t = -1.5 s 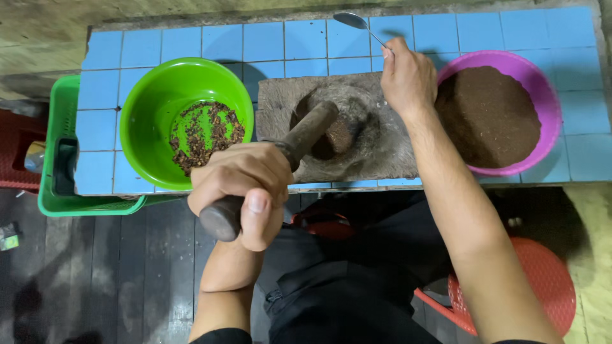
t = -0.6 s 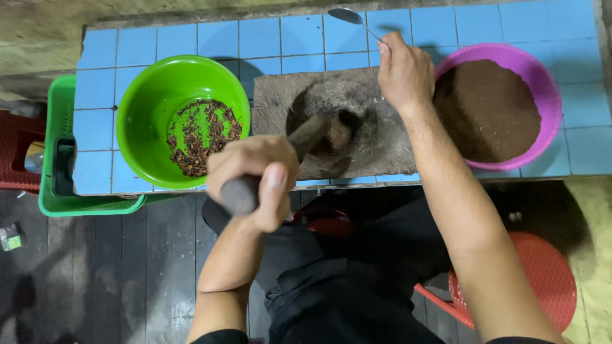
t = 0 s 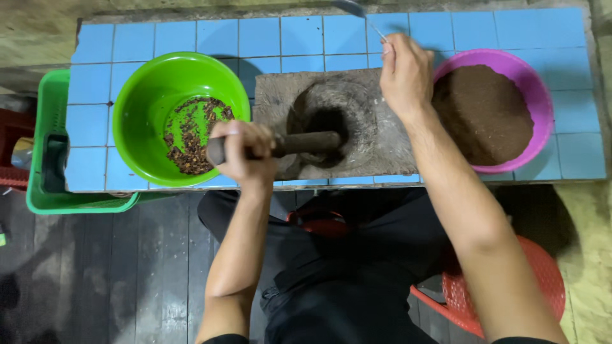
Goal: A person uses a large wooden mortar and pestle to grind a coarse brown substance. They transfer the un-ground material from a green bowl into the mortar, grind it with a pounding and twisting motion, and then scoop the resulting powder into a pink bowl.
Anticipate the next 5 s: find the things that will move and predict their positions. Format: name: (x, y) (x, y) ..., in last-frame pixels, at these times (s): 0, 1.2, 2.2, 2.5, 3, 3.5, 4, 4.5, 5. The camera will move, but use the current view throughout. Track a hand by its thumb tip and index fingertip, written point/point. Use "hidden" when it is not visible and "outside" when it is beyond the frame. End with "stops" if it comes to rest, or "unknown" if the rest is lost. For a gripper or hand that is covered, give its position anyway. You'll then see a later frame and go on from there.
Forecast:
dark wooden pestle: (282, 145) (260, 143) (263, 146) stops
metal spoon: (370, 23) (367, 132) (370, 132) (369, 117) (363, 118) stops
left hand: (240, 123)/(248, 146) (179, 141)/(198, 155) (183, 148)/(201, 161) (185, 152)/(203, 164) stops
right hand: (388, 46)/(384, 45) (391, 152)/(379, 136) (393, 150)/(395, 155) (394, 138)/(392, 136) (389, 148)/(381, 131) (380, 141)/(380, 142) (375, 132)/(384, 144) (375, 129)/(384, 142) (373, 132)/(378, 144)

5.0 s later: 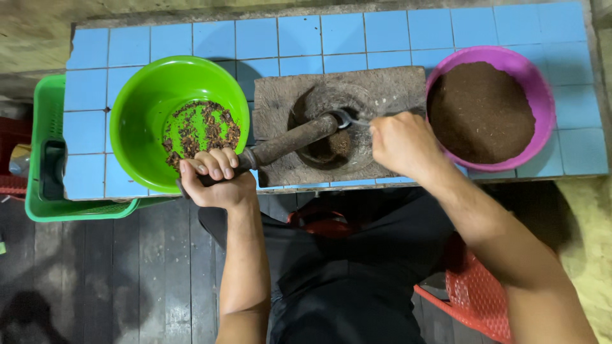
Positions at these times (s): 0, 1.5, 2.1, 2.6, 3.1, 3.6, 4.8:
metal spoon: (358, 121) (361, 117) (360, 126) (355, 136) (352, 130) (349, 129) (345, 134)
right hand: (372, 134)/(377, 146) (375, 132)/(386, 142) (391, 159)/(382, 143) (375, 142)/(380, 144) (371, 136)/(376, 139) (370, 135)/(369, 133) (364, 135)/(372, 139)

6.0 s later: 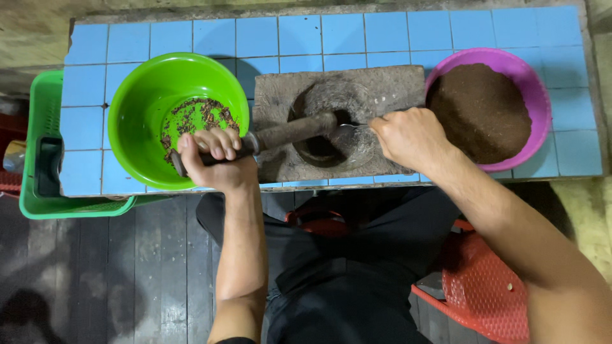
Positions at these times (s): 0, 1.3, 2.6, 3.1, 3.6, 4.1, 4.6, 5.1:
dark wooden pestle: (262, 140) (260, 114) stops
metal spoon: (358, 125) (361, 100) (357, 104) (352, 133) (349, 116) (344, 112) (345, 129) (342, 117)
left hand: (184, 138)/(204, 154) (165, 109)/(194, 115) (163, 108)/(193, 115) (164, 108)/(194, 114) stops
right hand: (380, 130)/(385, 134) (377, 108)/(376, 107) (375, 119)/(374, 122) (368, 137)/(379, 138) (380, 123)/(379, 125) (373, 122)/(367, 120) (368, 129)/(370, 133) (367, 122)/(367, 124)

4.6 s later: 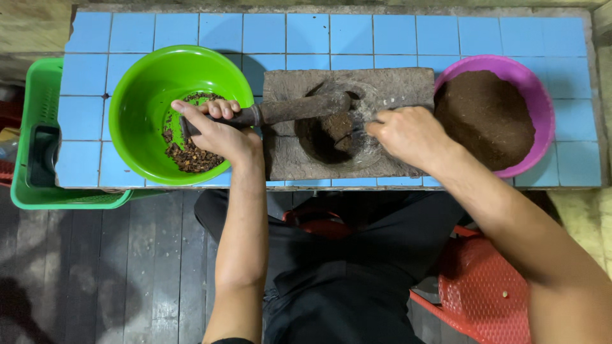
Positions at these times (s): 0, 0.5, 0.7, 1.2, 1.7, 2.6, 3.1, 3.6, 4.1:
dark wooden pestle: (270, 113) (268, 114) (269, 113) (270, 115) (297, 120) (324, 132) (330, 133) (305, 139) (330, 127)
metal spoon: (353, 132) (350, 119) (352, 124) (380, 118) (380, 34) (382, 36) (368, 41) (368, 45) (366, 39)
left hand: (176, 103)/(204, 110) (178, 104)/(205, 112) (177, 105)/(206, 112) (179, 104)/(209, 113) (251, 85)/(262, 107) (303, 102)/(301, 125) (332, 108)/(323, 132) (262, 108)/(275, 136) (320, 106)/(315, 126)
right hand: (377, 133)/(377, 137) (375, 126)/(374, 128) (380, 129)/(377, 129) (410, 117)/(415, 126) (393, 58)/(390, 61) (393, 59)/(388, 58) (384, 65)/(383, 70) stops

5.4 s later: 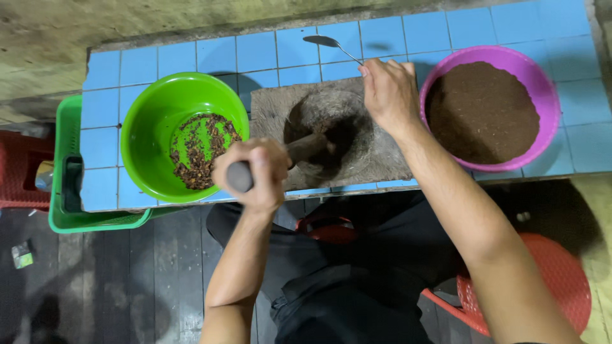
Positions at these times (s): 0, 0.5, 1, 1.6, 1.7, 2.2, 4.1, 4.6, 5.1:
dark wooden pestle: (289, 155) (302, 137) (285, 149) (306, 143) (302, 152) (283, 152) (301, 146) (296, 159) (329, 154)
left hand: (260, 147)/(268, 166) (288, 106)/(288, 132) (249, 130)/(260, 154) (284, 124)/(290, 143) (275, 140)/(286, 159) (228, 168)/(245, 167) (264, 147)/(254, 169) (266, 149)/(276, 167) (335, 165)/(323, 182)

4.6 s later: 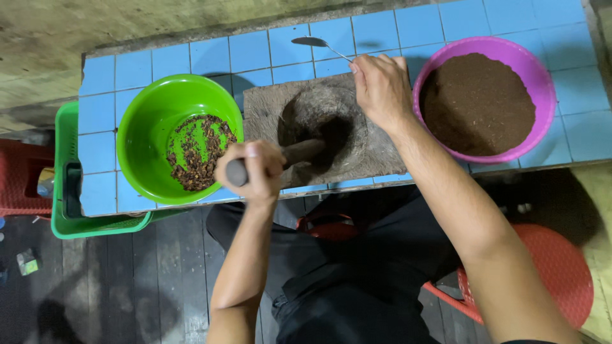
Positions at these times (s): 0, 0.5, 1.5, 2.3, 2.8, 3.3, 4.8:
dark wooden pestle: (285, 157) (317, 150) (301, 136) (301, 128) (287, 149) (296, 131) (285, 160)
left hand: (254, 147)/(266, 165) (323, 161)/(313, 178) (302, 109)/(299, 135) (295, 96)/(292, 121) (254, 129)/(264, 151) (290, 105)/(292, 119) (256, 145)/(268, 168)

